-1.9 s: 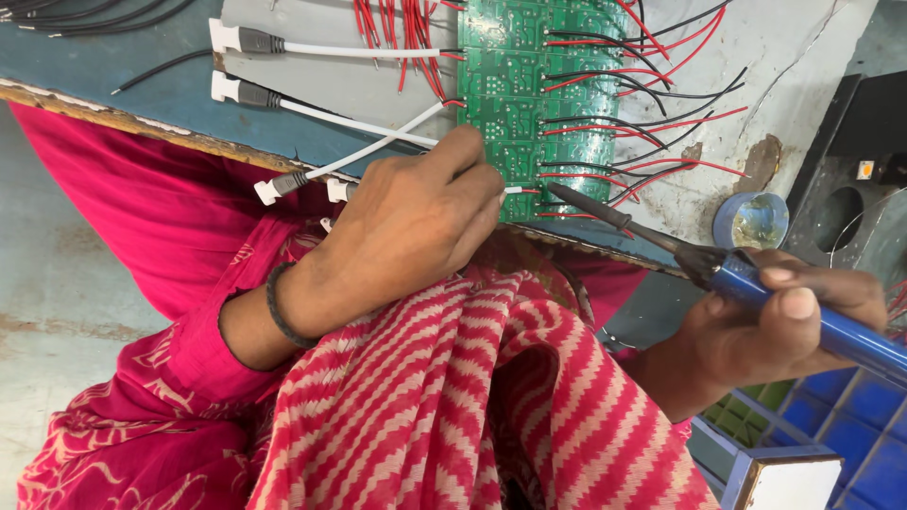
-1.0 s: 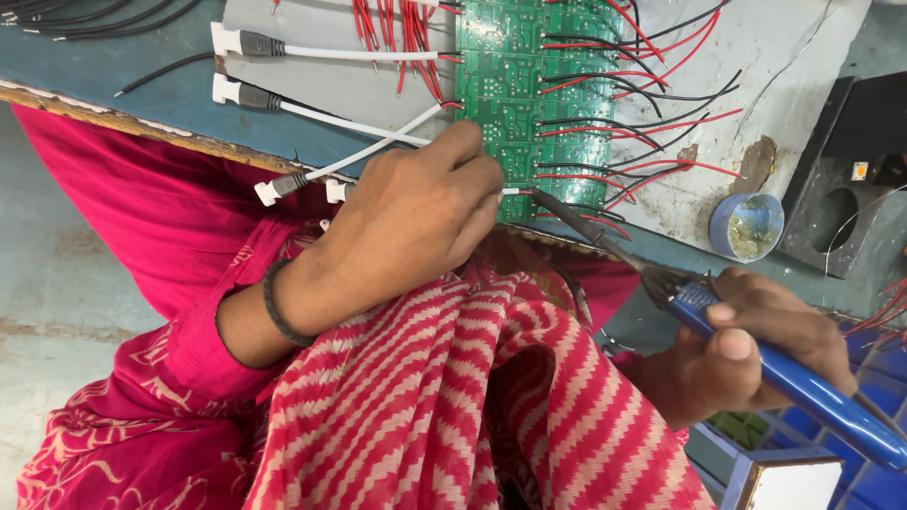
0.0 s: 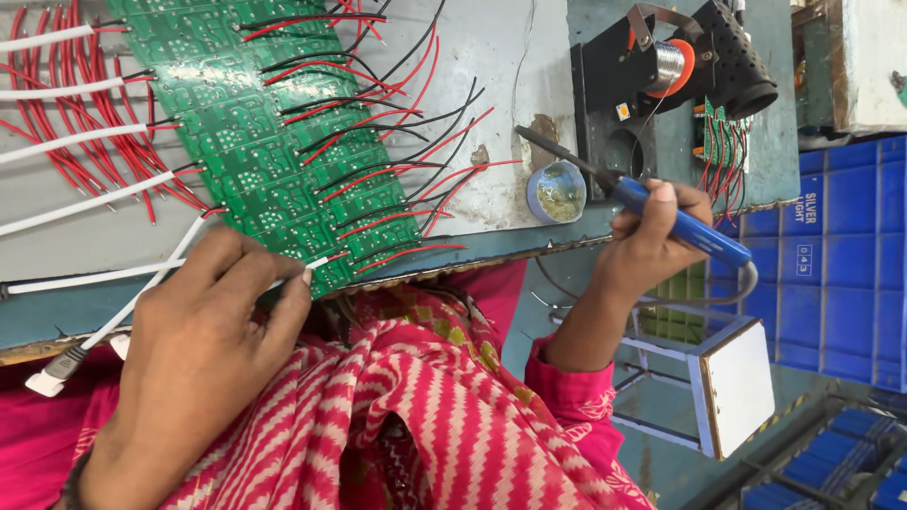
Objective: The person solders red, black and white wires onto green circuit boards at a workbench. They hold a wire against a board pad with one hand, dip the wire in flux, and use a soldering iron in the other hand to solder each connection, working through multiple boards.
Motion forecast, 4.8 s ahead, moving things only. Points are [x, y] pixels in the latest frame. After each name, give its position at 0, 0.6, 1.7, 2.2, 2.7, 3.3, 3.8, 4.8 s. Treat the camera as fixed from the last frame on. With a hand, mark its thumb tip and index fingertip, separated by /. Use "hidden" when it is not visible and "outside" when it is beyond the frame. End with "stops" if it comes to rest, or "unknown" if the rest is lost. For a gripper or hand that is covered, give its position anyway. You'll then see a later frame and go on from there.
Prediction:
blue-handled soldering iron: [635, 195] [655, 182] [571, 228] [558, 218] [565, 214] [557, 212] [531, 213] [505, 195]
white connector cable: [241, 295] [239, 293] [269, 250] [262, 240] [261, 237] [251, 241] hidden hidden
left hand: [300, 284]/[288, 273] [312, 271]/[299, 265] [355, 218]/[325, 206] [351, 214]/[324, 205] [346, 209]/[322, 201] [327, 205]/[308, 205] [300, 187]/[294, 182] [295, 163]/[292, 165]
right hand: [669, 186]/[663, 194] [696, 176]/[688, 180] [616, 224]/[615, 212] [599, 205]/[601, 200] [608, 205]/[609, 202] [600, 201]/[600, 201] [571, 202]/[585, 197] [540, 181]/[554, 175]

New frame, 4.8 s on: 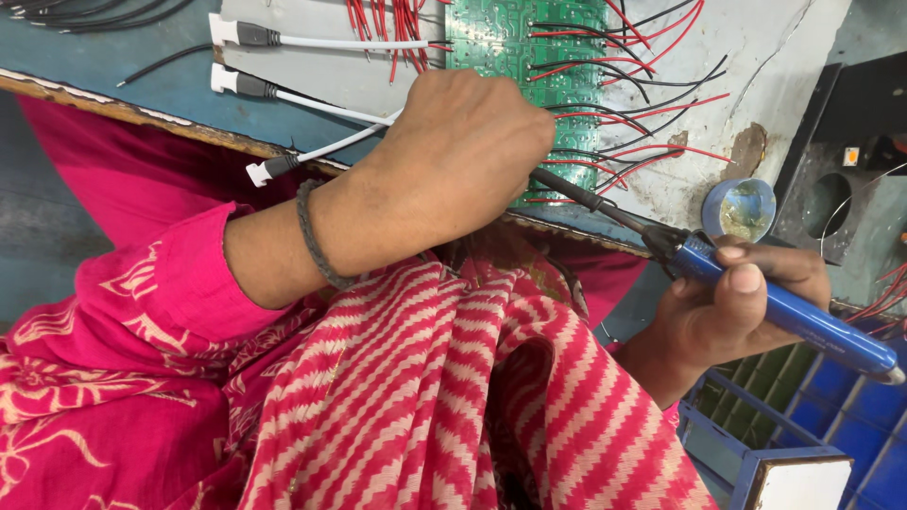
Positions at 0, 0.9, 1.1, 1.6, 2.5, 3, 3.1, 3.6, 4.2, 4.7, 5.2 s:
blue-handled soldering iron: [700, 262] [703, 254] [707, 251] [711, 247] [728, 264] [757, 266] [822, 273] [817, 240] [849, 246] [811, 297] [725, 259]
white connector cable: hidden hidden hidden [434, 186] [438, 188] [435, 188] [426, 191] [408, 200] [415, 208] [451, 200] [460, 195]
left hand: [513, 150]/[508, 150] [505, 151]/[497, 126] [504, 146]/[500, 120] [505, 145]/[500, 120] [510, 150]/[505, 120] [505, 145]/[494, 120] [495, 146]/[481, 119] [500, 167]/[473, 151] [511, 177]/[482, 163] [517, 156]/[509, 134] [513, 151]/[498, 148]
right hand: [760, 270]/[768, 265] [764, 262]/[766, 258] [770, 255]/[771, 252] [777, 249]/[772, 249] [788, 276]/[786, 269] [837, 279]/[808, 271] [899, 288]/[882, 284] [858, 244]/[842, 250] [902, 259]/[889, 262] [890, 329]/[856, 310] [791, 271]/[787, 266]

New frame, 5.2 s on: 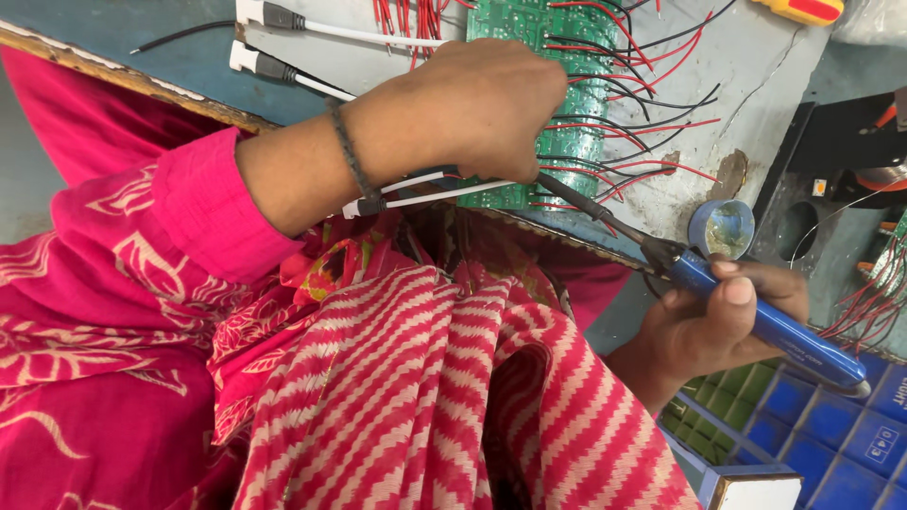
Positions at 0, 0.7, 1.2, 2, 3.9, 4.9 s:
blue-handled soldering iron: [693, 273] [708, 275] [701, 270] [713, 281] [718, 361] hidden
white connector cable: [446, 194] [442, 189] [441, 190] [445, 187] [469, 191] [469, 191]
left hand: [501, 156]/[487, 152] [505, 154]/[486, 161] [506, 156]/[484, 156] [504, 153]/[486, 156] [776, 506]/[789, 500] unknown
right hand: [753, 286]/[748, 283] [765, 289]/[758, 291] [760, 279]/[757, 279] [778, 296]/[750, 290] [754, 401]/[729, 370] [770, 355]/[728, 327]

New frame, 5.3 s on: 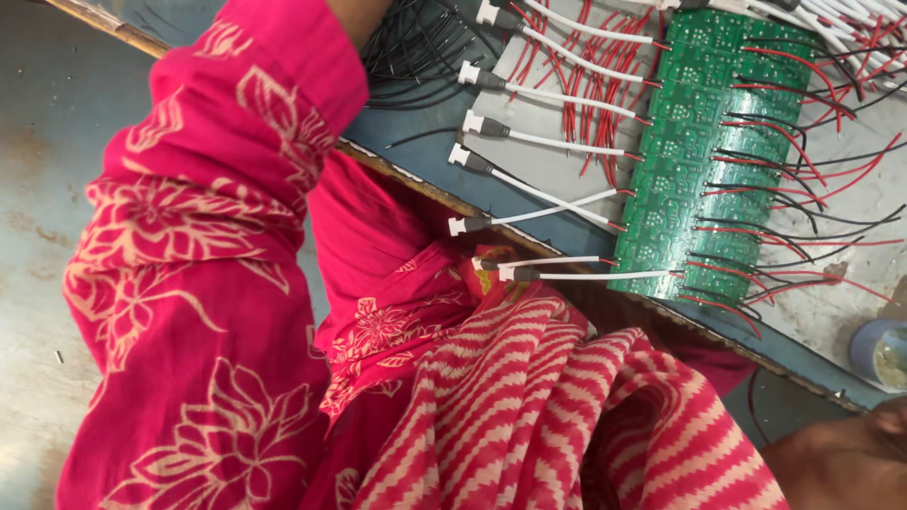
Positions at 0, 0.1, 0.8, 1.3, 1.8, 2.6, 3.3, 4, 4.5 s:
blue-handled soldering iron: hidden hidden [887, 415] [808, 392] outside [903, 464] [893, 445] [875, 435] [884, 440]
small blue flux tin: [882, 353] [882, 353] [882, 353] [882, 353] [882, 353] [823, 399] [814, 406] [797, 405] [799, 403]
white connector cable: hidden hidden [664, 274] [666, 318] [683, 337] [747, 336] [725, 317] stops
right hand: outside/[880, 436] outside/[882, 436] [737, 380]/[851, 428] [690, 363]/[790, 411] [755, 354]/[893, 426] [701, 363]/[865, 462] [674, 374]/[861, 454] [669, 377]/[843, 446] [676, 383]/[856, 456]

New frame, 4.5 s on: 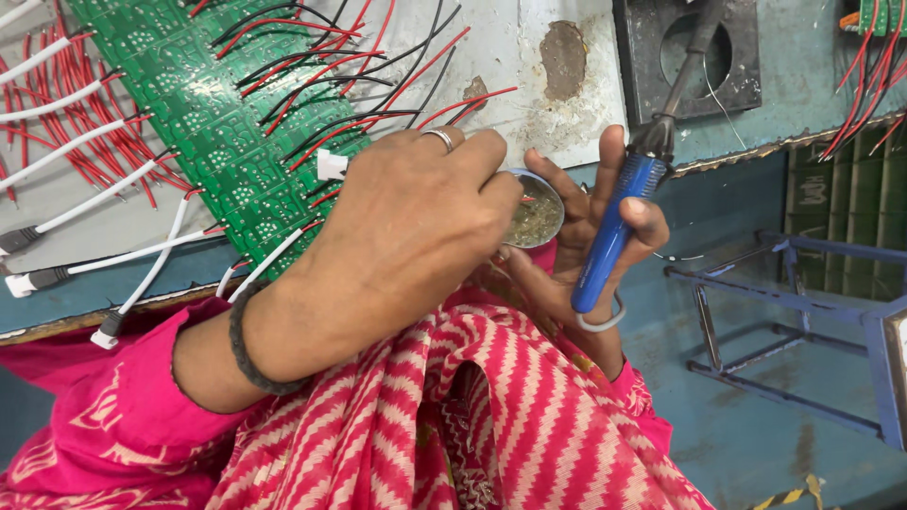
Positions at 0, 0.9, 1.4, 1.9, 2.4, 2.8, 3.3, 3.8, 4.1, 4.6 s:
blue-handled soldering iron: [641, 174] [687, 148] [700, 154] [749, 204] [717, 171] [758, 145] [799, 197] [844, 146] [796, 100] [772, 77]
small blue flux tin: [529, 210] [556, 178] [572, 115] stops
white connector cable: [422, 183] [383, 201] [196, 239] [226, 220] [264, 220] [260, 222] [242, 224] [213, 218] stops
left hand: [482, 219]/[482, 203] [447, 216]/[432, 209] [239, 232]/[221, 215] [295, 202]/[283, 193] [331, 205]/[319, 193] [319, 204]/[312, 196] [276, 226]/[267, 204] [244, 228]/[222, 211] [226, 232]/[210, 228] [219, 233]/[216, 222]
right hand: [490, 258]/[618, 210] [532, 210]/[660, 173] [588, 154]/[723, 120] [650, 169]/[792, 136] [641, 168]/[748, 144] [738, 194]/[812, 152] [798, 208]/[780, 188] [871, 177]/[850, 157] [840, 119]/[784, 130] [814, 92]/[753, 111]

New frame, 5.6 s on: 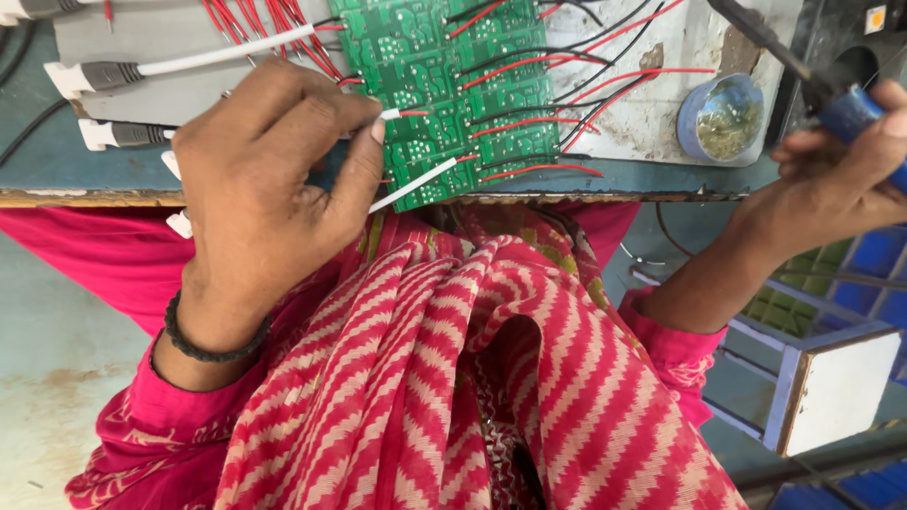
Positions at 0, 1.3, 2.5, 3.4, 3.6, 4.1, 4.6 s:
blue-handled soldering iron: [850, 113] [791, 175] [713, 167] [733, 168] [724, 164] [711, 161] [713, 165]
white connector cable: [305, 137] [348, 125] [366, 125] stops
left hand: [364, 126]/[361, 120] [439, 122]/[427, 110] [448, 125]/[428, 123] [446, 122]/[427, 117] stops
right hand: [903, 133]/[878, 100] [864, 191]/[802, 175] [772, 171]/[786, 148] [804, 166]/[831, 143] [793, 160]/[819, 140] [769, 160]/[801, 137] [785, 161]/[817, 138]

